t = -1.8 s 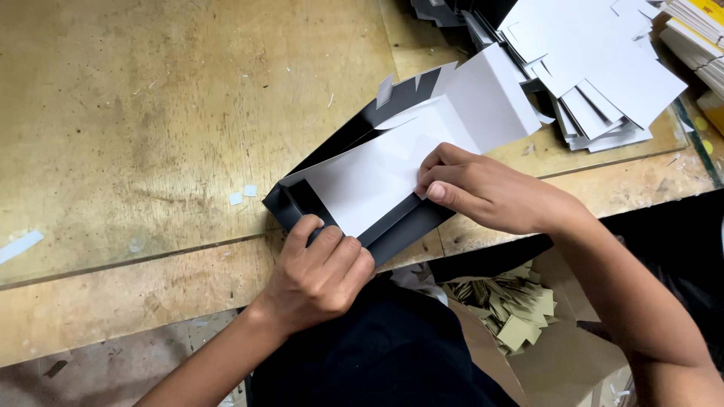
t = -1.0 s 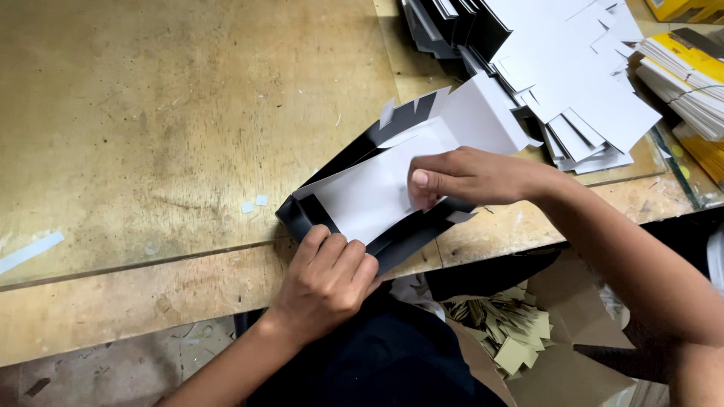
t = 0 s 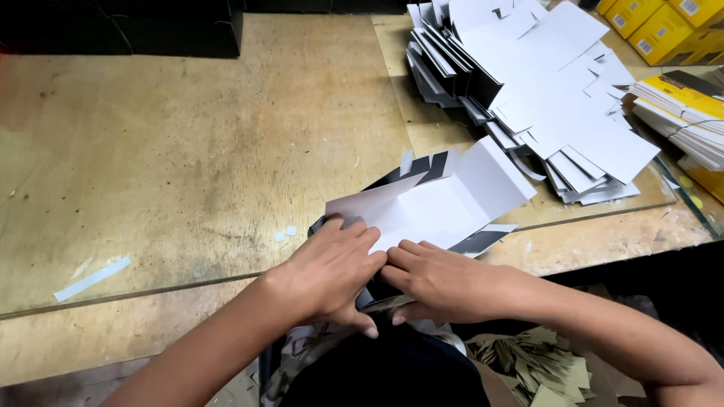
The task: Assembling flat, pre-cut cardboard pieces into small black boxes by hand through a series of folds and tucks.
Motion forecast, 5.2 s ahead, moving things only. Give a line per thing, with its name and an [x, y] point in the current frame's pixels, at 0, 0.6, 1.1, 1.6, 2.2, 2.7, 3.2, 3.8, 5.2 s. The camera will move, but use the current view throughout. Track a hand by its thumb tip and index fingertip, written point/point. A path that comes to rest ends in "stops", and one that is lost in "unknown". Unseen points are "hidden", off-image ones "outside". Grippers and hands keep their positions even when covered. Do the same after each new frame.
black cardboard box with white inner side: [413, 223] [418, 224] [422, 225] [423, 224] [423, 228] [417, 225] [415, 228] [425, 231] [417, 246]
left hand: [377, 330]/[372, 268] [368, 328]/[367, 277] [370, 329]/[362, 281] [376, 328]/[362, 292] [383, 331]/[408, 252] [380, 316]/[384, 266] [389, 346]/[361, 271] [367, 307]/[362, 267] unknown
right hand: [395, 321]/[391, 285] [406, 357]/[390, 288] [401, 350]/[391, 303] [402, 335]/[383, 307] [402, 336]/[385, 302] [398, 302]/[381, 297] [384, 334]/[382, 296] [404, 316]/[400, 313] [424, 361]/[410, 315]

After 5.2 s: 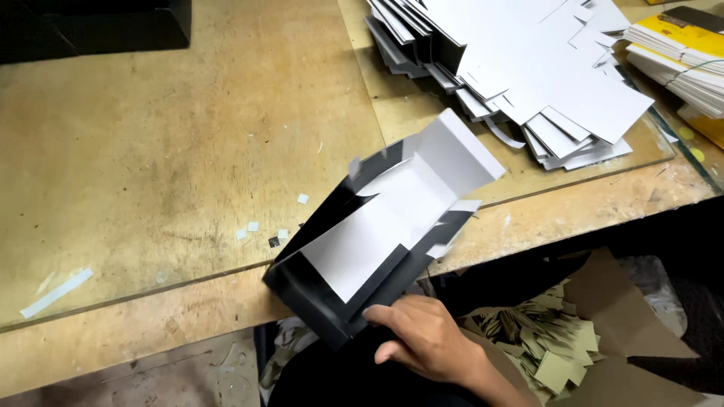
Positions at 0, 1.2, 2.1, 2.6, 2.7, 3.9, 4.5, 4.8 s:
black cardboard box with white inner side: [368, 235] [310, 302] [308, 314] [313, 315] [314, 314] [301, 316] [302, 319] [312, 322]
right hand: [376, 355]/[365, 307] [362, 269]/[349, 236] [347, 280]/[323, 267] [341, 292]/[330, 251] [341, 293]/[330, 254] [323, 297]/[305, 293] [319, 300]/[304, 291] [323, 308]/[324, 296]

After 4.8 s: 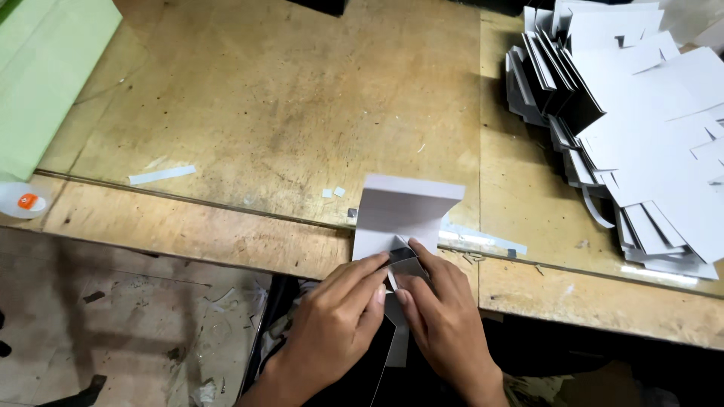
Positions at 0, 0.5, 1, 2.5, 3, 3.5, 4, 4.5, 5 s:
black cardboard box with white inner side: [390, 300] [395, 306] [400, 299] [402, 295] [391, 304] [395, 311] [400, 312] [414, 276] [419, 270]
left hand: [379, 288]/[388, 264] [380, 267]/[390, 256] [387, 253]/[381, 258] [433, 296]/[426, 293] [375, 277]/[387, 280] [363, 285]/[390, 299] [361, 314]/[397, 300] [388, 232]/[419, 229] [414, 210]/[415, 202]
right hand: [402, 292]/[401, 283] [403, 293]/[409, 282] [400, 300]/[410, 270] [403, 296]/[397, 288] [384, 306]/[402, 287] [427, 320]/[421, 303] [448, 331]/[440, 292] [470, 264]/[455, 240] [448, 215]/[424, 208]

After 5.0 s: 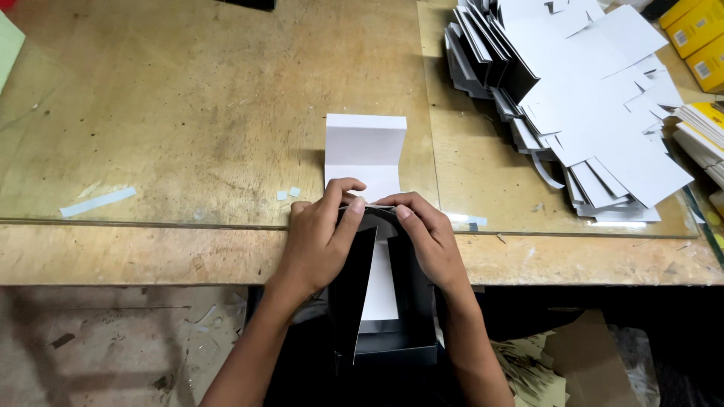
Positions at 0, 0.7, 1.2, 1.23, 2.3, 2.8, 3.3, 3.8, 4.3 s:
black cardboard box with white inner side: [378, 260] [381, 268] [386, 281] [387, 283] [386, 292] [380, 295] [378, 305] [374, 310] [383, 317]
left hand: [363, 201]/[366, 193] [361, 206]/[353, 231] [347, 210]/[338, 229] [347, 211]/[338, 229] [327, 292]/[343, 226] [318, 275]/[340, 232] [354, 251]/[349, 235] [327, 246]/[344, 224] [332, 249]/[339, 239]
right hand: [399, 201]/[375, 197] [407, 204]/[384, 218] [405, 210]/[415, 214] [405, 212]/[425, 212] [414, 221]/[413, 209] [430, 228]/[411, 231] [388, 269]/[385, 234] [393, 261]/[387, 236] [407, 238]/[390, 227]

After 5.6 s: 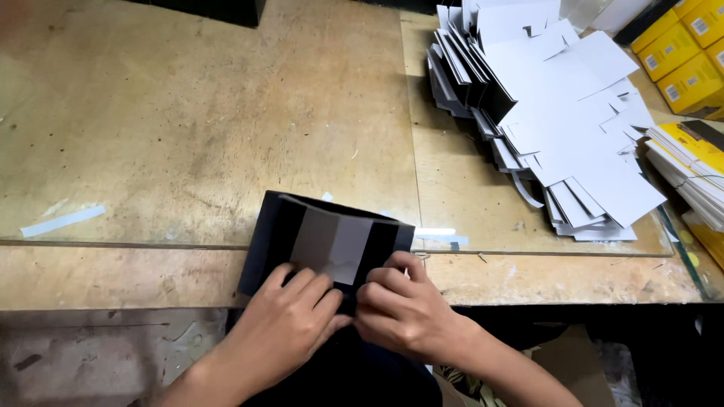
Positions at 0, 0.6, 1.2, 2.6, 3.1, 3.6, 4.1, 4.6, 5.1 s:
black cardboard box with white inner side: [330, 254] [319, 251] [319, 254] [320, 254] [323, 253] [324, 249] [316, 235] [315, 240] [329, 239]
left hand: [352, 310]/[329, 310] [324, 289]/[330, 287] [318, 311]/[329, 285] [312, 311]/[323, 309] [334, 322]/[324, 300] [283, 292]/[276, 299] [300, 310]/[269, 173] [297, 308]/[285, 195] [267, 207]/[297, 187]
right hand: [353, 304]/[375, 313] [335, 326]/[359, 305] [335, 325]/[356, 297] [338, 322]/[353, 307] [343, 317]/[352, 300] [337, 315]/[353, 292] [350, 306]/[372, 188] [349, 288]/[356, 220] [345, 286]/[355, 224]

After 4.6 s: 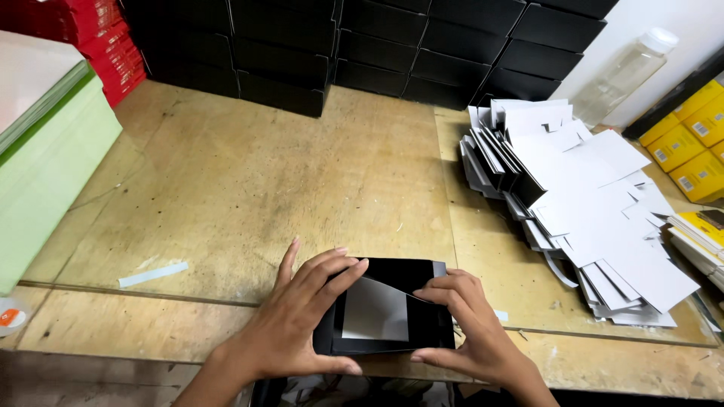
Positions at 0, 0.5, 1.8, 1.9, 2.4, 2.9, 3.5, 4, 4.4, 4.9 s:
black cardboard box with white inner side: [382, 308] [386, 307] [385, 294] [383, 293] [387, 289] [383, 289] [371, 263] [398, 192] hidden hidden
left hand: [363, 374]/[365, 267] [328, 273]/[354, 256] [335, 265]/[361, 243] [327, 264]/[352, 232] [336, 284]/[361, 253] [388, 357]/[357, 294] [366, 322]/[359, 294] [365, 242]/[369, 226] [339, 189]/[339, 170] [338, 189]/[340, 174]
right hand: [411, 356]/[417, 292] [407, 355]/[416, 295] [402, 356]/[399, 285] [399, 353]/[398, 285] [396, 341]/[395, 281] [396, 342]/[411, 325] [409, 301]/[414, 303] [418, 243]/[432, 239] outside outside

